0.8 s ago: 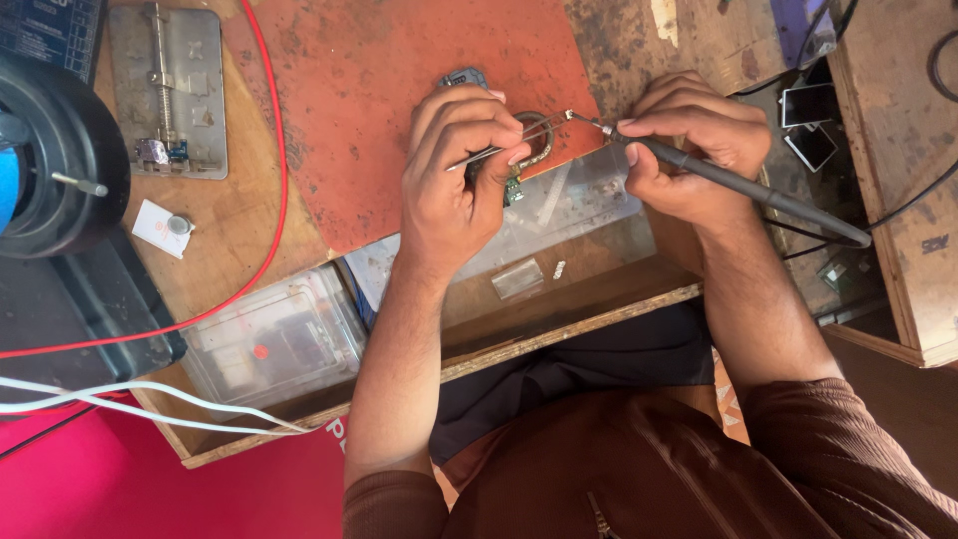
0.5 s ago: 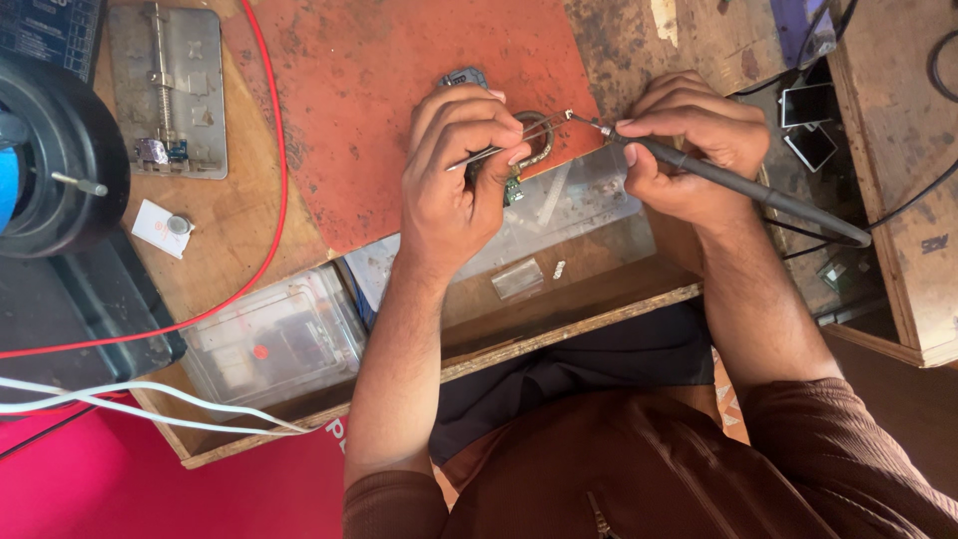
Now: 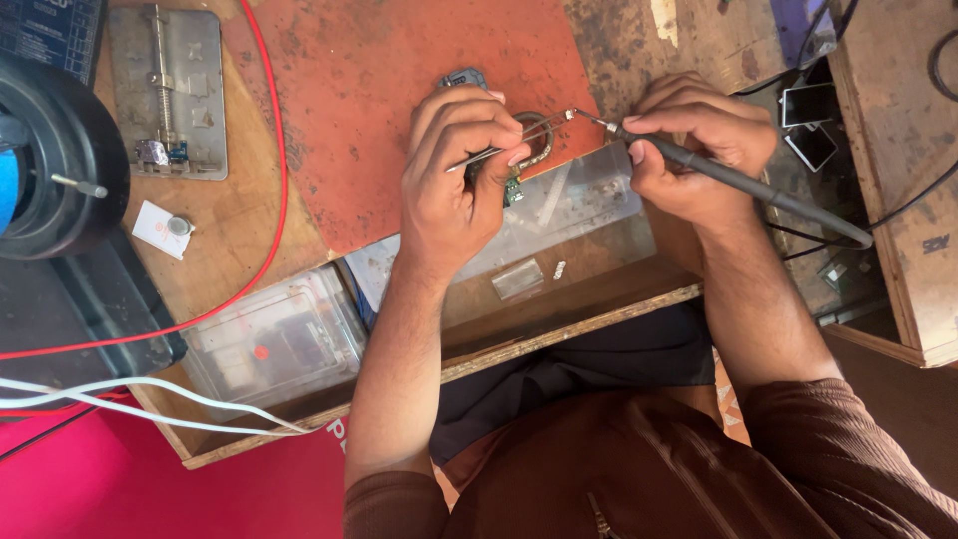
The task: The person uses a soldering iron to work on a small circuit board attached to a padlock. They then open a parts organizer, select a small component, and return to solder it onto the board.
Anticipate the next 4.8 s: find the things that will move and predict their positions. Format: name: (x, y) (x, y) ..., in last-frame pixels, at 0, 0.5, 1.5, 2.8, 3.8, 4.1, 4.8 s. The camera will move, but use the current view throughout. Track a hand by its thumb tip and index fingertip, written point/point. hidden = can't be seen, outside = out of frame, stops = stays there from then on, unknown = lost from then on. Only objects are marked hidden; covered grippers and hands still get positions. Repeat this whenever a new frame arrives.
grey soldering iron: (729, 177) (725, 178) (727, 178) (707, 183) stops

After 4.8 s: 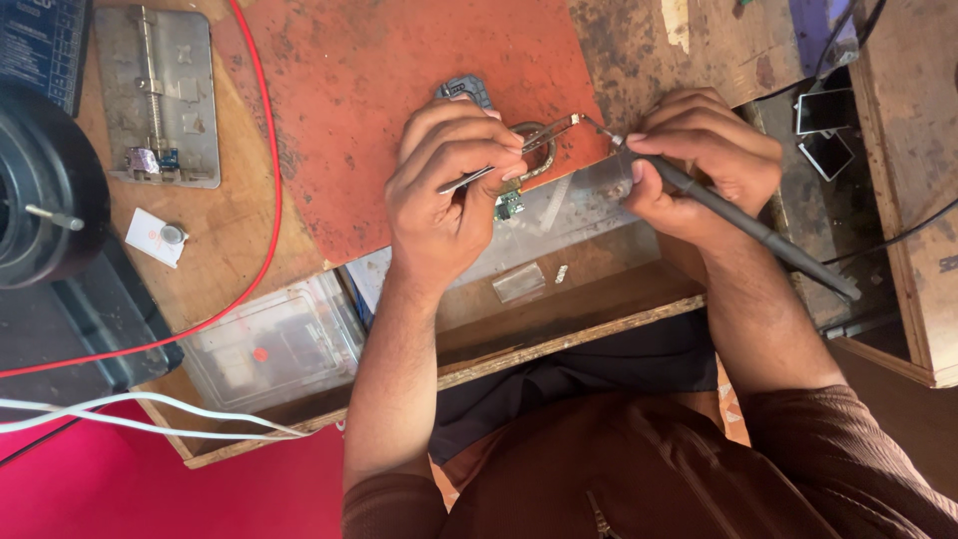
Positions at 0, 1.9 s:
grey soldering iron: (723, 208) (719, 28)
right hand: (630, 156)/(639, 141) (704, 10)/outside

